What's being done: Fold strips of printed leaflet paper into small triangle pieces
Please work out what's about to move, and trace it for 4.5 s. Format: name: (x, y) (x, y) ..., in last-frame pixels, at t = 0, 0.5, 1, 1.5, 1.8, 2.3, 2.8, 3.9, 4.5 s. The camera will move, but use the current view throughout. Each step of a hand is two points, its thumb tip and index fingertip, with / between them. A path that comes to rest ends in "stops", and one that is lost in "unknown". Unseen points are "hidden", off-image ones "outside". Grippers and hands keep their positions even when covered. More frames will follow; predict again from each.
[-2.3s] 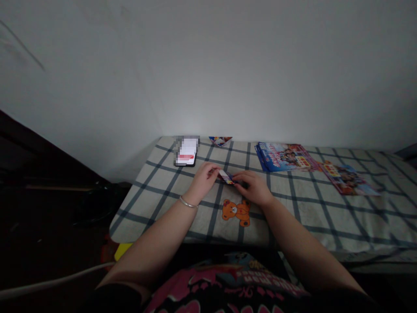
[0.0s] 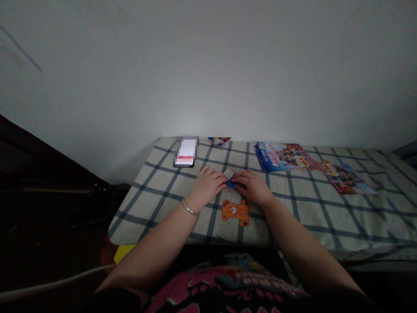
right hand: (236, 186)/(231, 183) (235, 188)/(230, 185) (235, 186)/(233, 187) (235, 184)/(236, 184) (244, 186)/(248, 188) (245, 186)/(245, 186) (241, 183)/(241, 181) (235, 176)/(236, 177) (235, 177)/(237, 178)

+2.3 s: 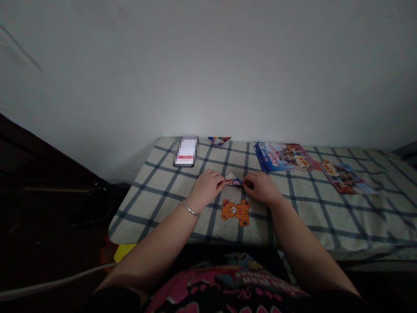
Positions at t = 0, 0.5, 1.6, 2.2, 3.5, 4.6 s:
right hand: (245, 186)/(244, 186) (241, 183)/(241, 181) (235, 176)/(236, 177) (235, 176)/(237, 177) (236, 183)/(232, 178) (237, 184)/(230, 185)

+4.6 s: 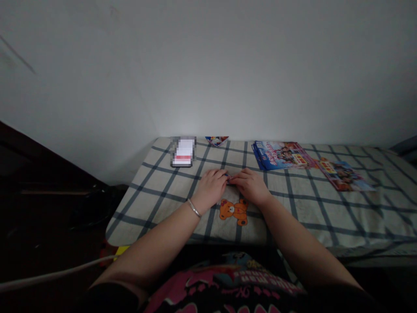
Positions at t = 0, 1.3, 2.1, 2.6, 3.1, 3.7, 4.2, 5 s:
left hand: (226, 181)/(228, 179) (227, 181)/(229, 178) (226, 181)/(230, 179) (227, 184)/(230, 180) (226, 186)/(230, 178) (227, 183)/(229, 180) (228, 185)/(229, 180) (225, 191)/(229, 178)
right hand: (235, 183)/(228, 184) (238, 186)/(232, 184) (245, 181)/(242, 180) (239, 179)/(238, 180) (234, 187)/(229, 186) stops

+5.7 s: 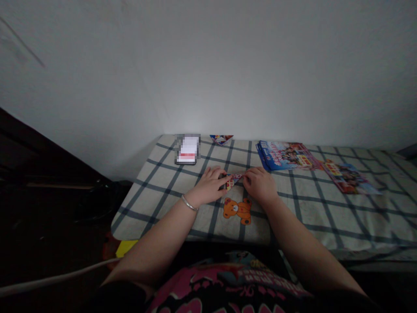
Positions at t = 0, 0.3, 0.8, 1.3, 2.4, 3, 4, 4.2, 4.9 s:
folded printed leaflet paper: (233, 181) (234, 181) (233, 179) (228, 175) (227, 174) (229, 175) (230, 176) (233, 180) (234, 178)
left hand: (225, 190)/(232, 177) (224, 188)/(233, 177) (226, 192)/(233, 177) (223, 173)/(228, 172) (227, 176)/(229, 172) (227, 177)/(229, 174) (226, 176)/(230, 171) (228, 179)/(235, 174) (227, 184)/(237, 183)
right hand: (245, 178)/(243, 180) (246, 176)/(243, 177) (242, 179)/(238, 173) (235, 183)/(231, 178) (235, 181)/(230, 176) (235, 180)/(233, 175) (238, 177)/(236, 175) stops

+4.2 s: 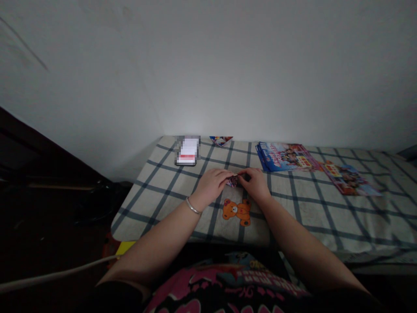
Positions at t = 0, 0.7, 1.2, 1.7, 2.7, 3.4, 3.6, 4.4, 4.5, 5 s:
left hand: (227, 181)/(234, 175) (227, 185)/(236, 184) (228, 186)/(234, 185) (228, 181)/(227, 172) (231, 180)/(231, 181) (228, 179)/(227, 181) (227, 178)/(225, 182) (229, 179)/(229, 178) stops
right hand: (239, 177)/(238, 176) (239, 177)/(239, 177) (236, 183)/(236, 175) (233, 184)/(233, 176) (231, 182)/(230, 182) (237, 178)/(236, 183) (233, 180)/(235, 185) (233, 180)/(231, 178) stops

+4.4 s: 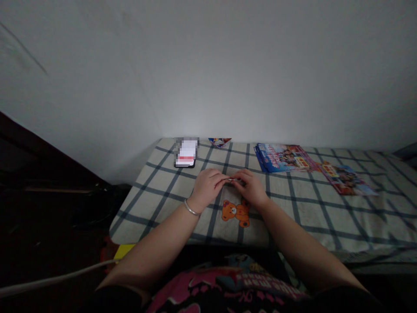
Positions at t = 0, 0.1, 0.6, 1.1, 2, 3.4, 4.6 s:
left hand: (228, 180)/(228, 179) (227, 179)/(227, 179) (226, 179)/(227, 179) (227, 180)/(228, 180) (219, 179)/(220, 179) (218, 177)/(224, 176) (221, 178)/(225, 178)
right hand: (232, 181)/(230, 179) (232, 179)/(231, 179) (231, 180)/(229, 181) (230, 180)/(229, 180) (234, 181)/(234, 180) (241, 180)/(239, 179) (231, 184)/(229, 184)

